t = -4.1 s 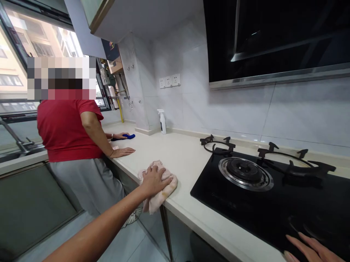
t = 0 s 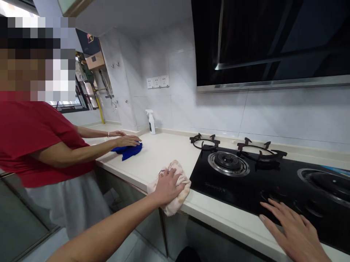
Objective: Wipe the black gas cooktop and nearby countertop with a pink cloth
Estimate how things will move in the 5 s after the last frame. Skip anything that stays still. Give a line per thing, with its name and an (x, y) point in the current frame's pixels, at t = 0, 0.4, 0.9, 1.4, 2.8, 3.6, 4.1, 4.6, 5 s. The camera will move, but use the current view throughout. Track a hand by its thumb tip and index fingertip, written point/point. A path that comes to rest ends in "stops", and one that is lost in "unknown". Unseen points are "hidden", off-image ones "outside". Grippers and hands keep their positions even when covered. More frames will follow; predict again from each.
pink cloth: (172, 188) (188, 200) (256, 227) (248, 222) (245, 219) outside outside outside outside
left hand: (183, 184)/(181, 177) (203, 204)/(200, 188) (301, 253)/(284, 212) (224, 190)/(222, 177) (179, 173)/(179, 167) (178, 172)/(178, 166) unknown
right hand: (263, 218)/(261, 205) (262, 216)/(258, 204) (280, 211)/(264, 201) (270, 224)/(264, 207) (261, 215)/(255, 205) outside outside outside outside

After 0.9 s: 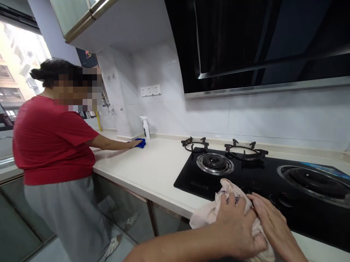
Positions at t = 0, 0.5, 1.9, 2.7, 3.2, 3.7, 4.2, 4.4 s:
pink cloth: (232, 220) (227, 216) (223, 213) outside outside outside outside outside
left hand: (267, 239)/(256, 204) (205, 188)/(205, 176) (168, 175)/(170, 170) (167, 174)/(169, 169) unknown
right hand: (254, 204)/(244, 196) (244, 216)/(241, 201) (236, 208)/(232, 200) outside outside outside outside (333, 207)/(344, 206)

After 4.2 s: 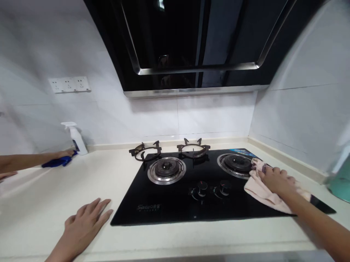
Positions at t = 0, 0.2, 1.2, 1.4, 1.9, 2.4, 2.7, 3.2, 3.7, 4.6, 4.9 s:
pink cloth: (271, 188) (270, 203) (218, 171) (224, 177) (262, 213) (212, 237) (149, 238) (172, 212) (195, 181) (233, 179) (244, 187)
left hand: (101, 217)/(111, 207) (101, 220)/(112, 209) (105, 214)/(109, 202) (106, 214)/(110, 203) (107, 215)/(111, 203) (109, 215)/(111, 204) stops
right hand: (260, 170)/(266, 171) (251, 185)/(255, 181) (209, 164)/(207, 158) (214, 170)/(211, 165) (244, 196)/(247, 193) (194, 225)/(196, 222) (132, 230)/(137, 219) (164, 194)/(163, 188) (199, 171)/(195, 169) (243, 184)/(237, 180) (257, 195)/(250, 188)

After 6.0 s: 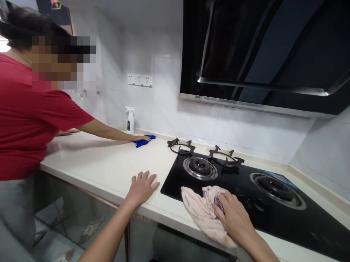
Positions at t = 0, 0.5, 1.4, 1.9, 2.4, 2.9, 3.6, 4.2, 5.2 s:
pink cloth: (209, 213) (202, 188) (180, 198) (166, 175) (166, 163) (163, 168) (185, 182) (195, 192) (177, 167)
right hand: (215, 204)/(216, 203) (209, 176)/(212, 175) (177, 202)/(188, 177) (163, 171)/(166, 166) (165, 159)/(169, 155) (162, 165)/(167, 159) (187, 180)/(189, 171) (196, 190)/(196, 174) (173, 163)/(179, 158)

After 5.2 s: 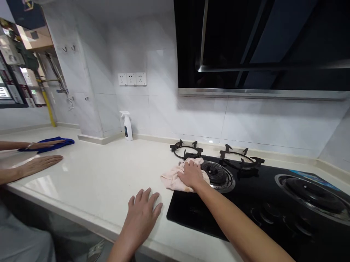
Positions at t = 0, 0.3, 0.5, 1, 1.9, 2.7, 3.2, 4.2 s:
pink cloth: (185, 176) (184, 170) (184, 170) (189, 187) (222, 199) (223, 179) (219, 170) (209, 202)
right hand: (179, 172)/(185, 164) (179, 166)/(186, 159) (180, 166)/(185, 160) (186, 185)/(188, 172) (220, 189)/(228, 178) (221, 167)/(228, 165) (215, 157)/(219, 158) (199, 192)/(203, 184)

